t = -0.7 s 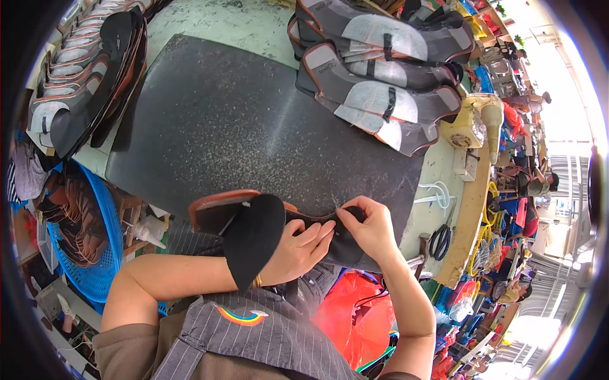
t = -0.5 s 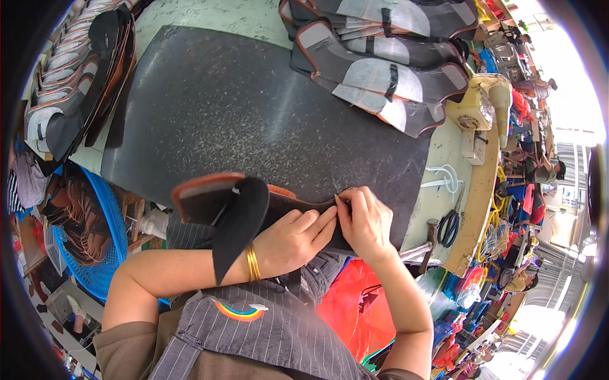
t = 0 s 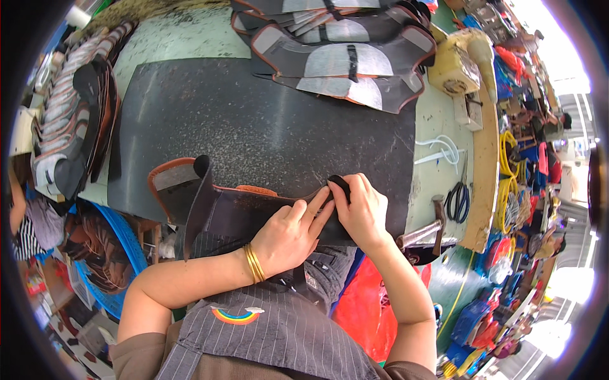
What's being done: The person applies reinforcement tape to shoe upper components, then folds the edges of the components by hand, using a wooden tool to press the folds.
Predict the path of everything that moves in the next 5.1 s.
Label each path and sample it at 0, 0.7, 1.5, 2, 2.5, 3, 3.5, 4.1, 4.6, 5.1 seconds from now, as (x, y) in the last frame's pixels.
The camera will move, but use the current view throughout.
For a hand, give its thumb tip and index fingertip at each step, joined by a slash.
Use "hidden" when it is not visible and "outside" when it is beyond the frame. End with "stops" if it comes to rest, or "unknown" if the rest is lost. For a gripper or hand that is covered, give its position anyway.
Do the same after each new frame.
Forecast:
black and grey shoe upper with brown trim: (262, 217) (253, 208) (258, 203) (272, 210) (272, 211) (275, 209) (270, 211) (262, 213) (261, 199) (82, 118)
left hand: (310, 241)/(330, 201) (280, 240)/(295, 227) (205, 199)/(206, 177) (206, 171)/(204, 167) (215, 171)/(204, 174) (213, 177)/(205, 171) (200, 177)/(197, 168) (211, 210)/(215, 186) (258, 239)/(259, 211) (97, 132)/(90, 117)
right hand: (332, 183)/(342, 182) (321, 246)/(306, 225) (223, 232)/(234, 193) (239, 223)/(224, 185) (222, 223)/(213, 181) (218, 222)/(212, 180) (223, 226)/(211, 181) (232, 224)/(219, 207) (281, 233)/(269, 217) (277, 159)/(280, 143)

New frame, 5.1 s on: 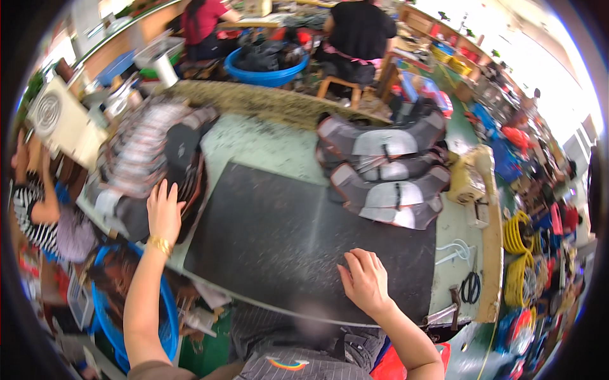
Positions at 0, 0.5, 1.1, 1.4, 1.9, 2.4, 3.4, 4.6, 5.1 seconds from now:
black and grey shoe upper with brown trim: (393, 194) (393, 196) (361, 289) (333, 306) (335, 310) (331, 309) (335, 313) (330, 317) (324, 315)
white reinforcement tape strip: (456, 247) (456, 247) (452, 251) (506, 260) (336, 322) (323, 315) (333, 300) (336, 302) (329, 302)
left hand: (187, 199)/(183, 183) (387, 208)/(399, 171) (355, 315)/(374, 269) (333, 329)/(341, 290) (302, 321)/(302, 301) (299, 316)/(297, 299) (333, 345)/(331, 310) (370, 338)/(357, 310) (373, 337)/(365, 311)
right hand: (345, 264)/(350, 253) (399, 225)/(409, 213) (461, 263)/(463, 263) (508, 258)/(507, 252) (309, 300)/(308, 294) (306, 300)/(311, 297) (359, 307)/(363, 301) (382, 288)/(383, 283) (381, 287)/(382, 283)

